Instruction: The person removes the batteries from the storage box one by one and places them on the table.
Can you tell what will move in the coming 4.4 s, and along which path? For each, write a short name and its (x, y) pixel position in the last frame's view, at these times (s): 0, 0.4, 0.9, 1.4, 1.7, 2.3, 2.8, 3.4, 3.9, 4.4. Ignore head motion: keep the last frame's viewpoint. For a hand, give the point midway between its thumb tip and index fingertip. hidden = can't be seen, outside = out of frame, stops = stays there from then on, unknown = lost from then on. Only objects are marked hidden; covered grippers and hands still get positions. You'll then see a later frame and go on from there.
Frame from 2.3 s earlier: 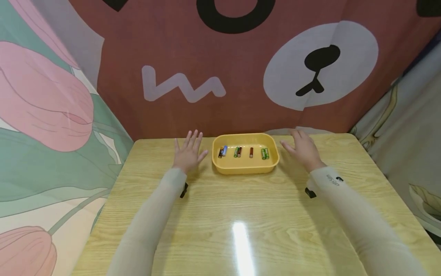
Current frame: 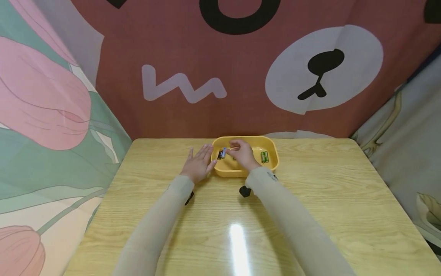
black and orange battery: (220, 155) (220, 155) (220, 155) (220, 153) (219, 154) (219, 154) (219, 152) (224, 149) (227, 149) (231, 150)
right hand: (229, 146) (225, 148) (221, 151) (221, 152) (221, 155) (221, 154) (220, 152) (224, 150) (227, 150) (232, 149)

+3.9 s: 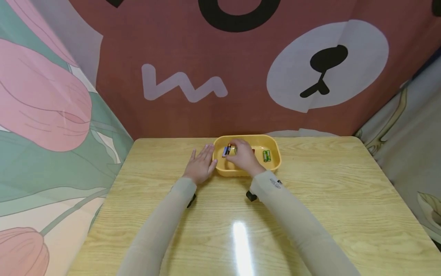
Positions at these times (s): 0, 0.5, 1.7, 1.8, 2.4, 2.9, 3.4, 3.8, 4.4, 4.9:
black and orange battery: (228, 149) (232, 149) (231, 160) (230, 162) (224, 174) (219, 184) (217, 186) stops
right hand: (229, 149) (234, 149) (232, 161) (231, 162) (225, 174) (220, 183) (217, 186) (216, 188) stops

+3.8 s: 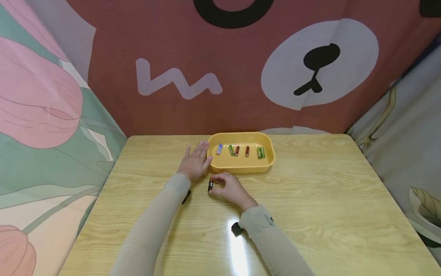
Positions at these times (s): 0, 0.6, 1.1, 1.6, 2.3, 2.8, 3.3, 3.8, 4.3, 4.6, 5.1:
right hand: (211, 185) (210, 187) (210, 187) (210, 187) (210, 186) (210, 186) (210, 186) (211, 183) (217, 178) (220, 172) (225, 160)

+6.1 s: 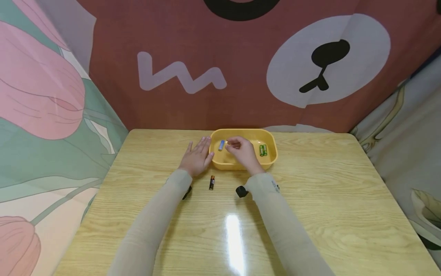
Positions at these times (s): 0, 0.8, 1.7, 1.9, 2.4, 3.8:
right hand: (228, 144) (224, 142) (220, 143) (221, 143) (221, 145) (220, 148)

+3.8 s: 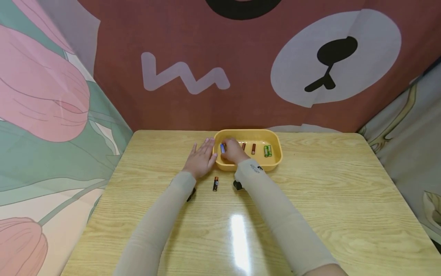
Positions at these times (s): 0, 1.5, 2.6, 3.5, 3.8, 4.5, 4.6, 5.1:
blue battery: (223, 149) (222, 146) (229, 145) (230, 151) (231, 154) (230, 164) (229, 166) (227, 174)
right hand: (224, 148) (223, 148) (229, 146) (231, 150) (231, 154) (231, 164) (230, 166) (228, 174)

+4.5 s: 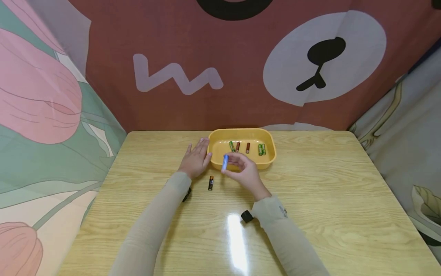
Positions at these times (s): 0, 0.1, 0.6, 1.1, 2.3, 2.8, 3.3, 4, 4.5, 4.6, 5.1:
blue battery: (225, 163) (224, 165) (222, 173) (220, 177) (219, 181) stops
right hand: (226, 163) (225, 164) (223, 173) (221, 177) (219, 182) stops

